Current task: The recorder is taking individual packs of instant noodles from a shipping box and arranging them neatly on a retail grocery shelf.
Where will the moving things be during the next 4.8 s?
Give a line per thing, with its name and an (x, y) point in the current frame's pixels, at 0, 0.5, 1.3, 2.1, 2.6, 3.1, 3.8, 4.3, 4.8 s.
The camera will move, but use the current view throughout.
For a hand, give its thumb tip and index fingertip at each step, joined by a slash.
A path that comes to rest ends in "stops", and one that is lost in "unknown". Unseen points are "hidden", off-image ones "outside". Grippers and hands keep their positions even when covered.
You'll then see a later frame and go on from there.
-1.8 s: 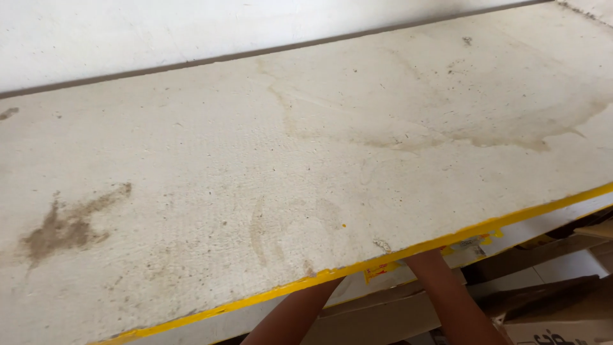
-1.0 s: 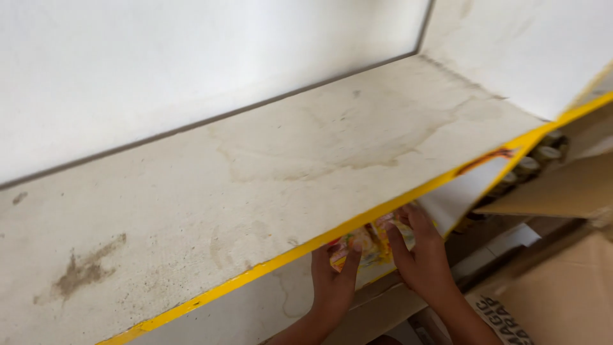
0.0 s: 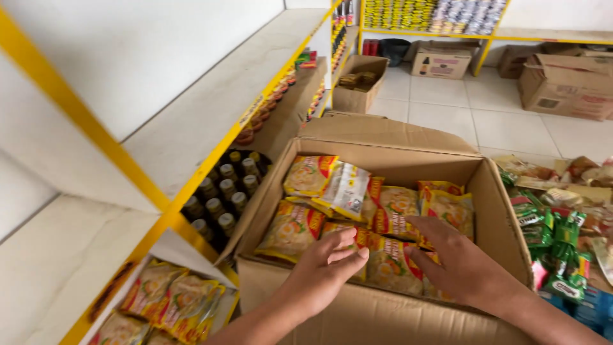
yellow Payless instant noodle pack: (395, 265) (405, 267) (433, 231) (344, 258) (208, 340) outside outside outside outside
left hand: (362, 251)/(353, 228) (434, 263)/(426, 270) (411, 220)/(399, 217) (331, 312)/(297, 251) outside outside outside outside outside
right hand: (410, 252)/(409, 216) (466, 263)/(455, 254) (459, 256)/(472, 233) (382, 295)/(383, 239) outside/(235, 319) outside outside outside outside/(210, 332)

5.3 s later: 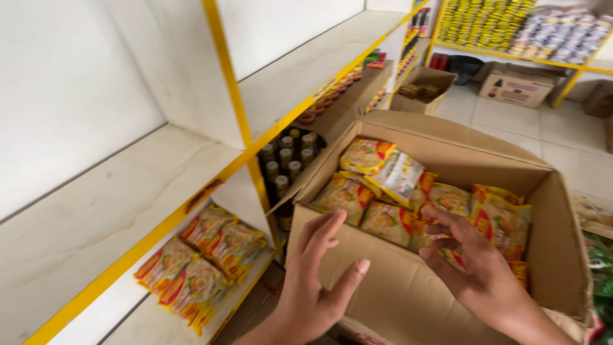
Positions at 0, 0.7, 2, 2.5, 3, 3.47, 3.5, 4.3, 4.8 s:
yellow Payless instant noodle pack: (388, 222) (394, 227) (443, 220) (419, 211) (279, 282) outside outside (139, 339) (136, 343)
left hand: (360, 262)/(338, 211) (400, 201)/(395, 203) (424, 226)/(420, 205) (399, 237)/(384, 189) (255, 342)/(227, 296) outside outside outside outside/(120, 344)
right hand: (424, 257)/(426, 212) (424, 255)/(427, 263) (456, 251)/(456, 222) (448, 246)/(451, 208) (312, 302)/(312, 261) outside outside outside/(154, 332) outside/(143, 323)

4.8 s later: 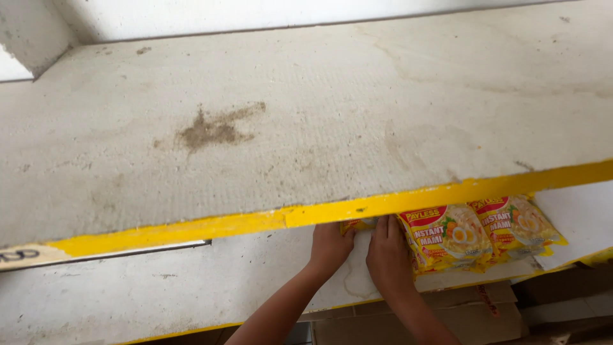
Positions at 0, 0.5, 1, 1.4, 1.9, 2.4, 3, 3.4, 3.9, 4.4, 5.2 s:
yellow Payless instant noodle pack: outside outside outside outside outside outside outside outside hidden outside (380, 313)
left hand: (352, 230)/(348, 213) (357, 225)/(355, 220) (452, 275)/(434, 231) outside outside outside outside outside unknown
right hand: (374, 235)/(383, 214) (378, 241)/(382, 216) (477, 302)/(486, 265) outside outside outside outside outside unknown

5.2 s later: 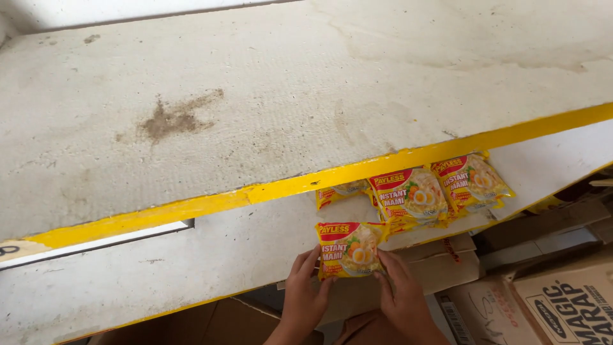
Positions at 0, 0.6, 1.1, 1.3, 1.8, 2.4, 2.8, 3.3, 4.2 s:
yellow Payless instant noodle pack: (351, 248) (346, 226) (347, 219) (349, 217) (359, 223) stops
left hand: (333, 278)/(319, 244) (340, 253)/(320, 225) (344, 242)/(329, 212) (348, 246)/(328, 211) (526, 283)/(496, 211) outside outside outside outside
right hand: (380, 273)/(380, 250) (372, 255)/(366, 230) (375, 249)/(370, 223) (376, 251)/(379, 228) (563, 292)/(574, 253) outside outside outside outside

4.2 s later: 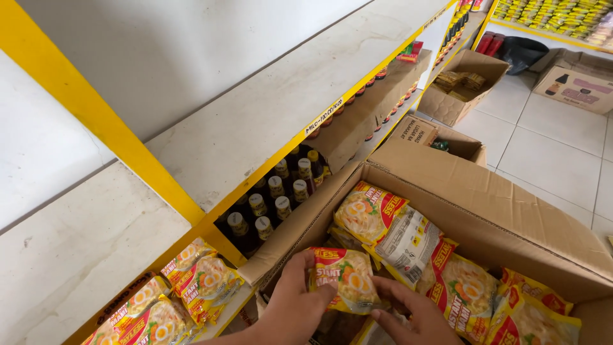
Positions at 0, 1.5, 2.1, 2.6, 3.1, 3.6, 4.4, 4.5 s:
yellow Payless instant noodle pack: (343, 279) outside outside outside hidden hidden hidden hidden
left hand: (334, 286)/(315, 256) outside outside outside outside outside outside outside
right hand: (376, 314)/(369, 276) outside outside outside outside outside outside outside

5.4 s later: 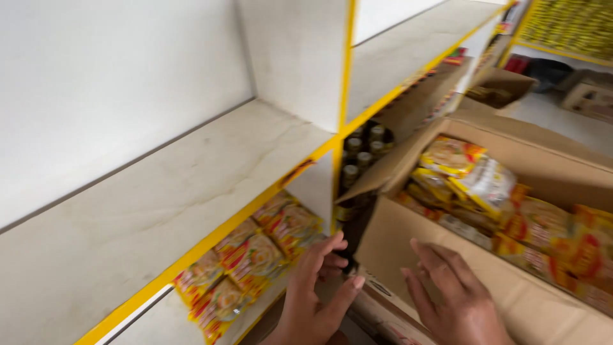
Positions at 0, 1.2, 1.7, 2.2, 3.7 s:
yellow Payless instant noodle pack: (527, 259) (545, 275) (571, 216) (467, 256) (203, 336)
left hand: (356, 280)/(337, 234) (521, 268)/(516, 245) (555, 205)/(526, 185) (450, 293)/(424, 232) outside
right hand: (409, 274)/(415, 244) (578, 296)/(603, 303) (597, 272)/(582, 235) (494, 314)/(512, 239) (243, 342)/(229, 325)

